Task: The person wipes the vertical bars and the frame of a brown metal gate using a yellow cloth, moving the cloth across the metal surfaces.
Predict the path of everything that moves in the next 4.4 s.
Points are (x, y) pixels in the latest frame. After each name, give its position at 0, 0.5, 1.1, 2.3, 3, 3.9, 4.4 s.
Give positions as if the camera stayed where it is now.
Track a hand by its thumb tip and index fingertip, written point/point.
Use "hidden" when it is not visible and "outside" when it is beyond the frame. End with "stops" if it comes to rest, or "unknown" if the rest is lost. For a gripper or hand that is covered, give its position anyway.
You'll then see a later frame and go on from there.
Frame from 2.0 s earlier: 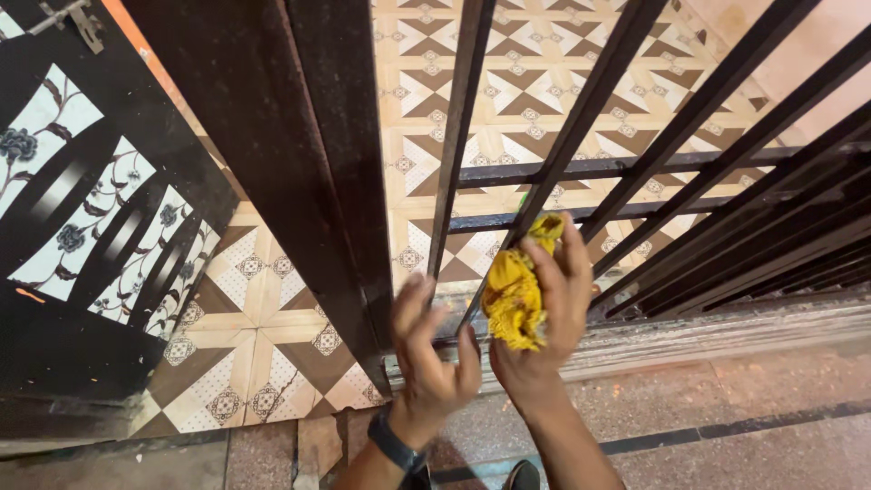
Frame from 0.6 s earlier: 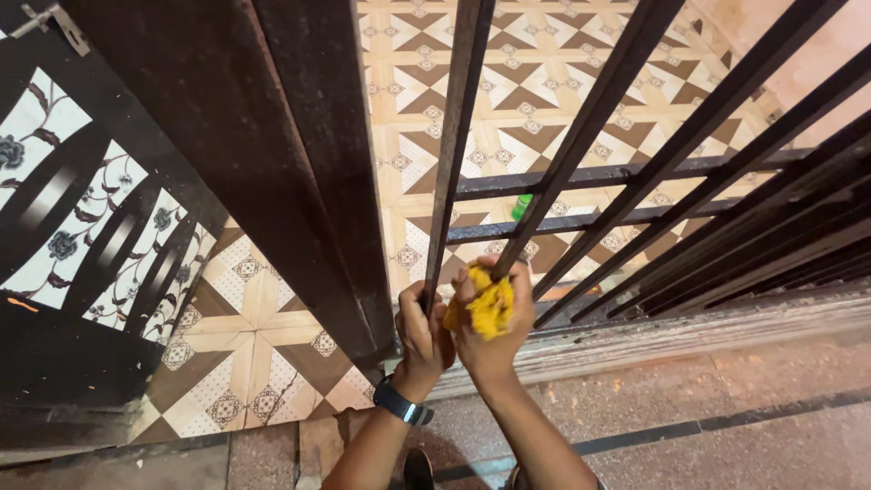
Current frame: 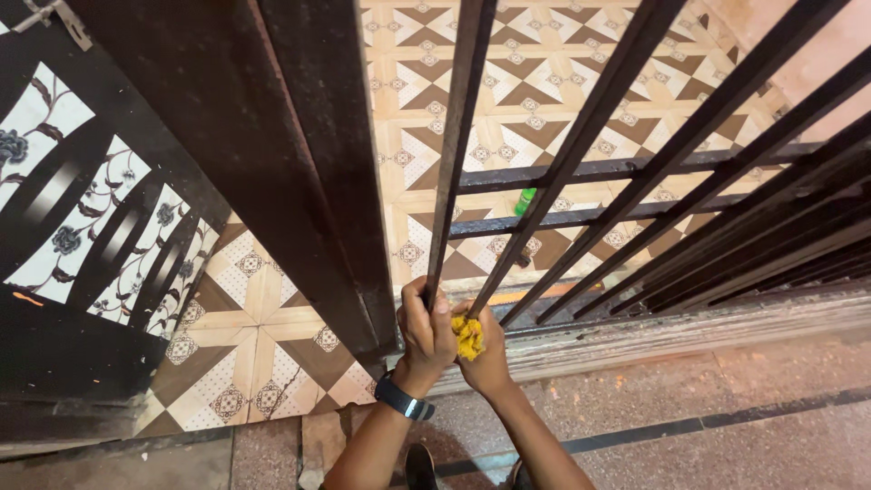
yellow cloth: (467, 336) (469, 313) (472, 311) (516, 332) (455, 330) (423, 346) (436, 389)
left hand: (441, 299)/(433, 283) (443, 295)/(437, 279) (439, 297)/(435, 280) (484, 405)/(470, 372) (444, 396)/(409, 295) (435, 393)/(412, 296) (430, 348)/(417, 293)
right hand: (447, 330)/(459, 312) (452, 309)/(465, 285) (455, 301)/(468, 283) (489, 304)/(510, 285) (452, 334)/(456, 286) (409, 367)/(424, 294) (424, 365)/(426, 334)

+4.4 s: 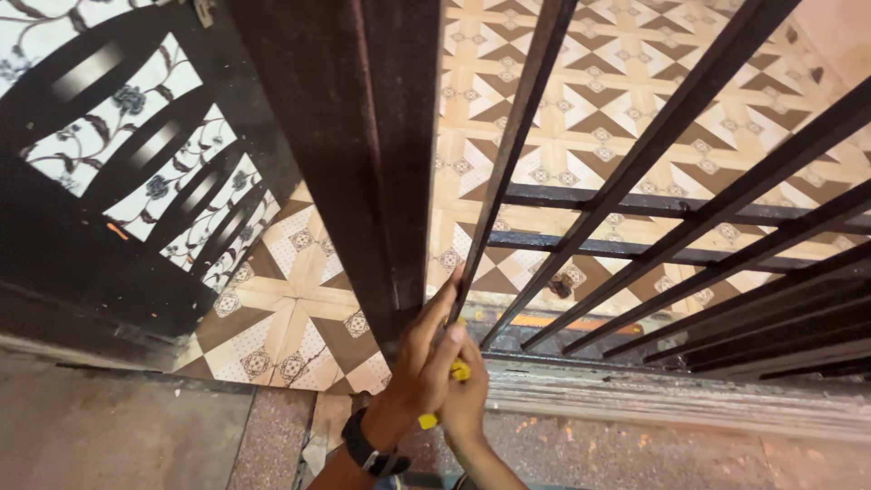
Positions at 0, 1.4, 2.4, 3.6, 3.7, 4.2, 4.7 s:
yellow cloth: (453, 374) (471, 247) (463, 289) (450, 341) (450, 340) (493, 328) (593, 291)
left hand: (456, 325)/(455, 275) (483, 254)/(484, 261) (474, 321)/(463, 295) (445, 347)/(437, 325) (444, 344)/(438, 324) (470, 350)/(468, 311) (509, 319)/(476, 275)
right hand: (447, 349)/(455, 322) (501, 325)/(548, 282) (491, 324)/(519, 282) (485, 332)/(501, 297) (484, 333)/(498, 298) (497, 356)/(539, 322) (571, 301)/(615, 265)

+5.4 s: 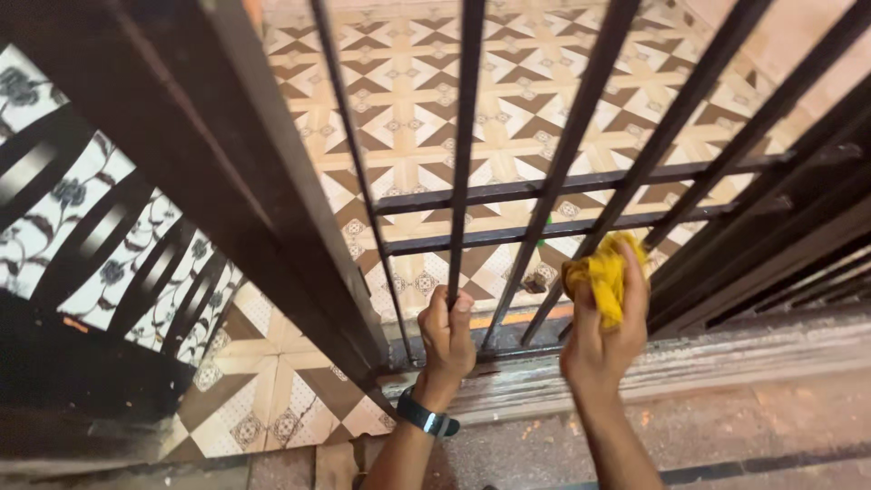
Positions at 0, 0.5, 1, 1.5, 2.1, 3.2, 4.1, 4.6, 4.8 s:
yellow cloth: (604, 276) (527, 347) (669, 295) (584, 329) (567, 331) (690, 263) (773, 203) (762, 216) (758, 218)
left hand: (463, 296)/(466, 305) (460, 300)/(463, 308) (445, 299)/(448, 303) (439, 298)/(444, 301) (437, 297)/(442, 301) stops
right hand: (595, 291)/(633, 259) (519, 353)/(522, 331) (633, 289)/(686, 262) (571, 327)/(592, 304) (555, 335)/(570, 313) (675, 267)/(705, 251) (768, 201)/(795, 183) (739, 223)/(782, 201) (744, 200)/(777, 175)

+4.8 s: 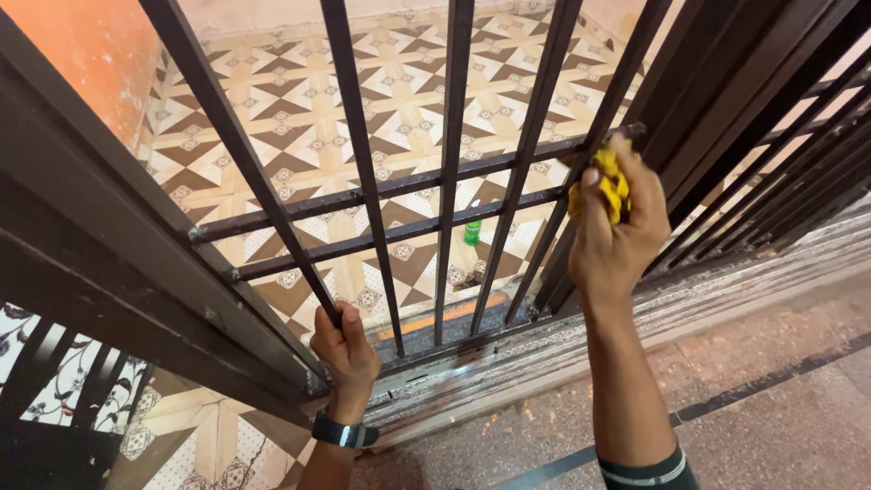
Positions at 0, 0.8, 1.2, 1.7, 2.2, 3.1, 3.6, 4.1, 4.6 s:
yellow cloth: (606, 185) (583, 201) (532, 220) (555, 203) (503, 218) (465, 240) (532, 210) (622, 190) (619, 206)
right hand: (591, 171)/(612, 145) (587, 200)/(585, 188) (534, 205)/(544, 183) (537, 214)/(548, 186) (489, 238)/(496, 196) (475, 240)/(466, 201) (540, 197)/(536, 168) (614, 183)/(614, 158) (608, 193)/(603, 177)

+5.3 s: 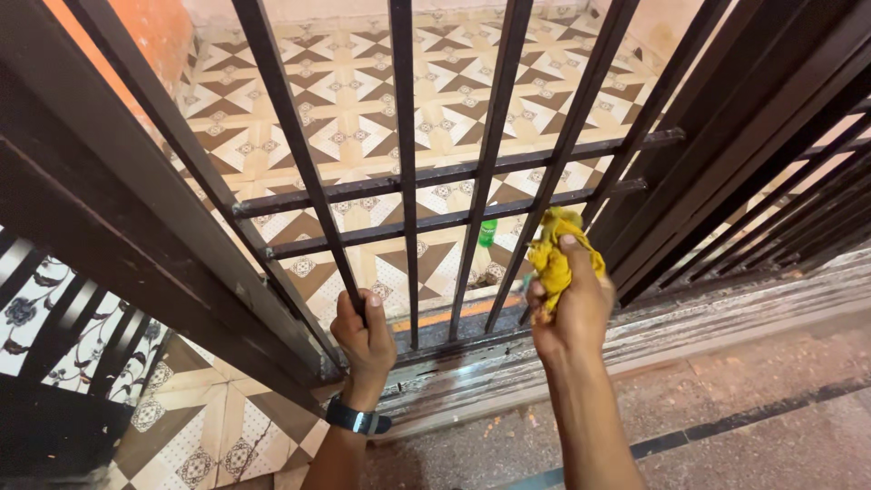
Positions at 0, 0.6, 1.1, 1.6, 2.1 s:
yellow cloth: (561, 257) (541, 266) (508, 260) (445, 272) (424, 280)
right hand: (572, 235)/(565, 228) (543, 263)/(531, 257) (511, 243)/(500, 242) (456, 260)/(447, 261) (434, 261)/(422, 259)

